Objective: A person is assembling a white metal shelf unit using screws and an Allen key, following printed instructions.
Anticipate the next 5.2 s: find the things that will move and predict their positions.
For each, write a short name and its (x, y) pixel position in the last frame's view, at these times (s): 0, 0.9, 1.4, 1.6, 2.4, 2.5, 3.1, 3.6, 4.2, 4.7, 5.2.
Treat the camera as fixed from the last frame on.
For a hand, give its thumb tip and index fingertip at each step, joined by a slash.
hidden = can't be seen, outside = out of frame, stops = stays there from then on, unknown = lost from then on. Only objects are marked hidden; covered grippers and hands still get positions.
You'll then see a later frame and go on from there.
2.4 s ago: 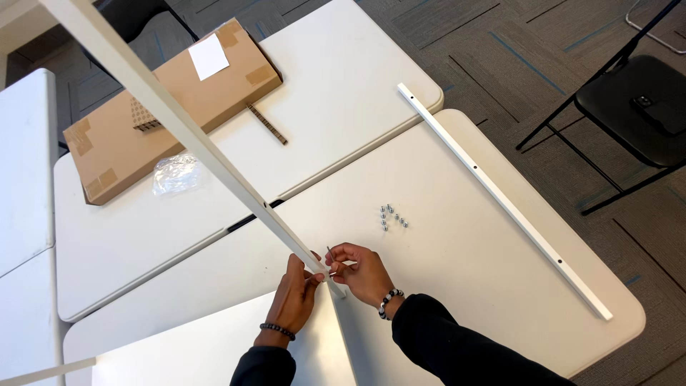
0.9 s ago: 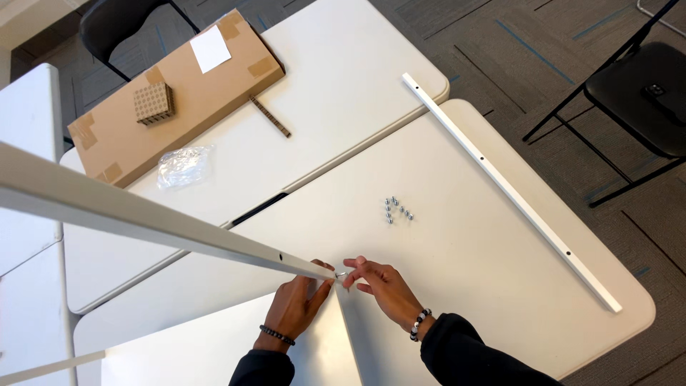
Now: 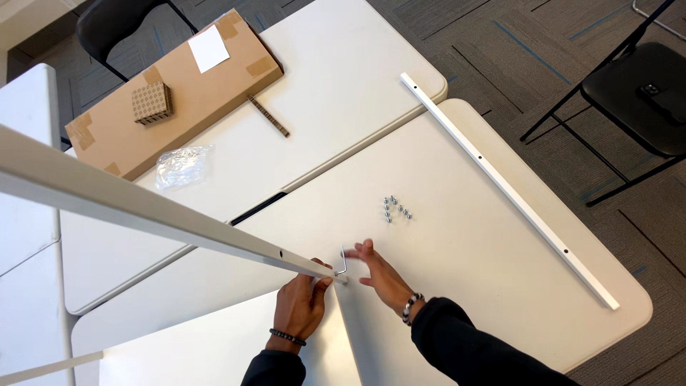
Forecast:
long white metal leg: (177, 221) (174, 210) (176, 227) (177, 233) (175, 301) (177, 308) (174, 298) (174, 307) (164, 281) (165, 288) (165, 299)
Allen key: (344, 263) (343, 272) (342, 273) (349, 285) (348, 276) (345, 263) (348, 282) (348, 291) (344, 279) (362, 281) hidden
left hand: (325, 277)/(325, 270) (320, 278)/(321, 269) (319, 279)/(321, 275) (319, 283)/(322, 276) (326, 285)/(330, 281) (326, 285)/(329, 282) (324, 282)/(326, 285) stops
right hand: (369, 241)/(341, 254) (362, 261)/(344, 278) (356, 250)/(341, 264) (351, 251)/(345, 284) (343, 267)/(345, 262) (340, 262)/(345, 247) (356, 268)/(351, 280) (358, 259)/(338, 277) (352, 291)/(350, 292) (366, 285)/(366, 287) (339, 264)/(338, 283)

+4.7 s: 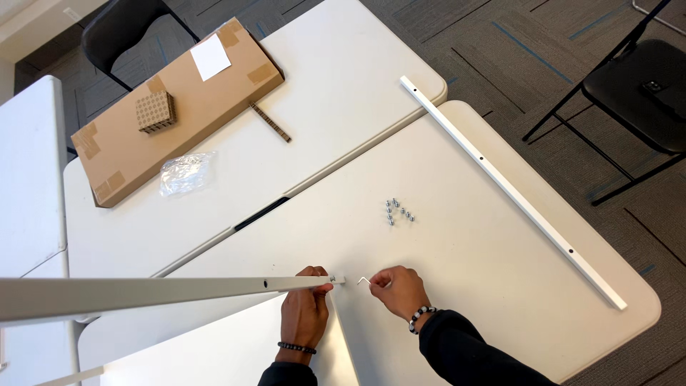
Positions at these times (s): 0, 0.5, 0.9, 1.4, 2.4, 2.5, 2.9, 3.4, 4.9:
long white metal leg: (171, 291) (171, 301) (176, 302) (222, 337) (184, 307) (182, 307) (183, 327) (183, 311) (425, 182)
silver screw: (332, 280) (332, 280) (330, 281) (318, 279) (352, 264) (359, 263) (397, 230) (399, 230) hidden
left hand: (321, 284)/(324, 283) (323, 283)/(326, 285) (321, 286)/(324, 283) (306, 283)/(311, 283) (307, 286)/(312, 280) (308, 285)/(313, 282) (308, 288)/(316, 283) (313, 287)/(321, 280) (467, 215)/(422, 194)
right hand: (370, 285)/(371, 288) (343, 264)/(342, 283) (331, 276)/(333, 281) (319, 277)/(317, 277) (355, 265)/(349, 266) (364, 263)/(359, 263) (397, 233)/(398, 231) (397, 237)/(404, 228) (523, 308)/(523, 294)

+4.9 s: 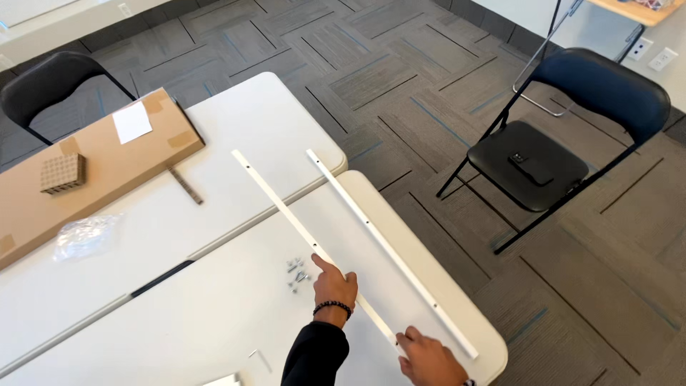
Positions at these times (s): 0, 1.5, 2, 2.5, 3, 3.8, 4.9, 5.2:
long white metal leg: (316, 247) (346, 238) stops
Allen key: (263, 359) (263, 359) (253, 353) (262, 359) outside outside outside outside
left hand: (346, 277)/(311, 259) (294, 370)/(298, 365) outside outside/(242, 380) outside outside outside outside
right hand: (402, 363)/(403, 348) (350, 353)/(352, 349) (260, 359)/(267, 358) (263, 366)/(270, 371) outside outside outside outside

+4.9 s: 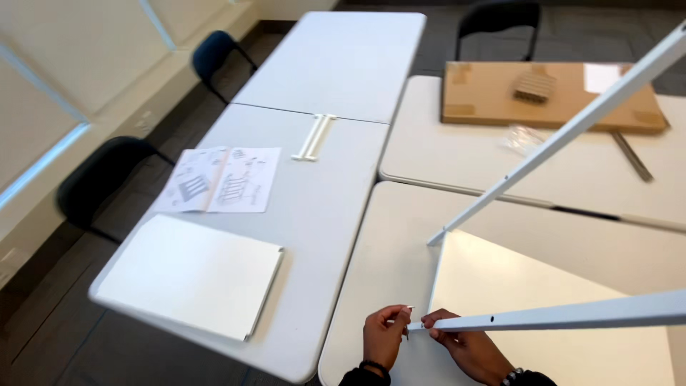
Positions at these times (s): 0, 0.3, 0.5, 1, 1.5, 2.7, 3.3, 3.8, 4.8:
long white metal leg: (568, 131) (568, 131) (568, 131) (494, 201) (496, 201) (495, 198) (500, 197) (504, 200) (514, 205)
long white metal leg: (547, 316) outside (472, 384) (417, 362) stops
Allen key: (407, 322) (411, 311) (411, 292) (424, 264) (428, 263) (429, 276) (432, 264) (431, 263) (432, 276)
left hand: (408, 310)/(413, 312) (417, 293)/(420, 296) (415, 281)/(419, 281) (424, 262)/(425, 263) (430, 261)/(433, 261) (433, 263)/(433, 264) (435, 264)/(434, 264) (427, 265)/(431, 262) (437, 261)/(443, 284)
right hand: (431, 331)/(425, 332) (439, 364)/(433, 362) (454, 371)/(439, 361) (452, 254)/(451, 246) (453, 260)/(442, 256) (451, 260)/(442, 256) (452, 261)/(442, 256) (454, 265)/(443, 254) (452, 258)/(444, 252)

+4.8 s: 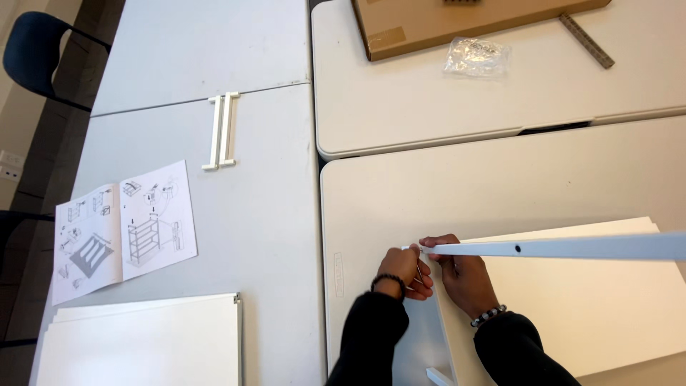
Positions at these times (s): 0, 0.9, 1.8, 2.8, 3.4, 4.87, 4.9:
long white metal leg: (552, 249) (557, 232) (545, 239) (550, 230) (555, 236) (556, 205) (554, 205)
Allen key: (418, 270) (396, 215) (402, 237) (413, 229) (414, 230) (407, 249) (407, 251)
left hand: (418, 249)/(434, 277) (389, 226)/(392, 221) (405, 244)/(405, 234) (416, 238)/(409, 217) (416, 241)/(423, 220) (412, 249)/(426, 252) (412, 246)/(426, 247)

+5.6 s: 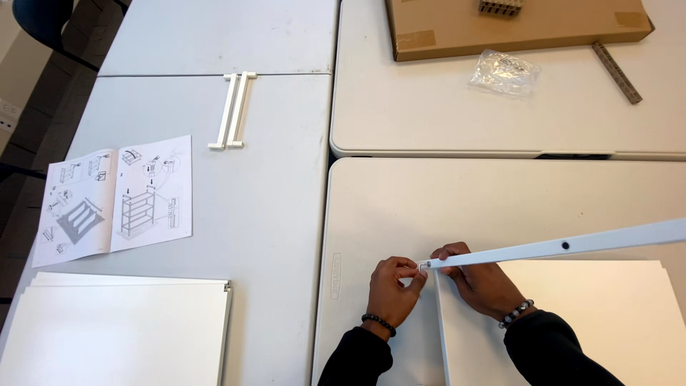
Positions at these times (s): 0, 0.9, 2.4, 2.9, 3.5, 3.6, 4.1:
long white metal leg: (557, 247) (552, 245) (562, 235) (564, 234) (563, 240) stops
Allen key: (415, 269) (419, 280) (415, 248) (418, 293) (381, 275) (380, 276) hidden
left hand: (425, 272)/(425, 273) (422, 271)/(430, 284) (408, 252)/(424, 251) (425, 277)/(425, 268) (395, 281)/(392, 269) (395, 281)/(393, 270) (433, 270)/(433, 257)

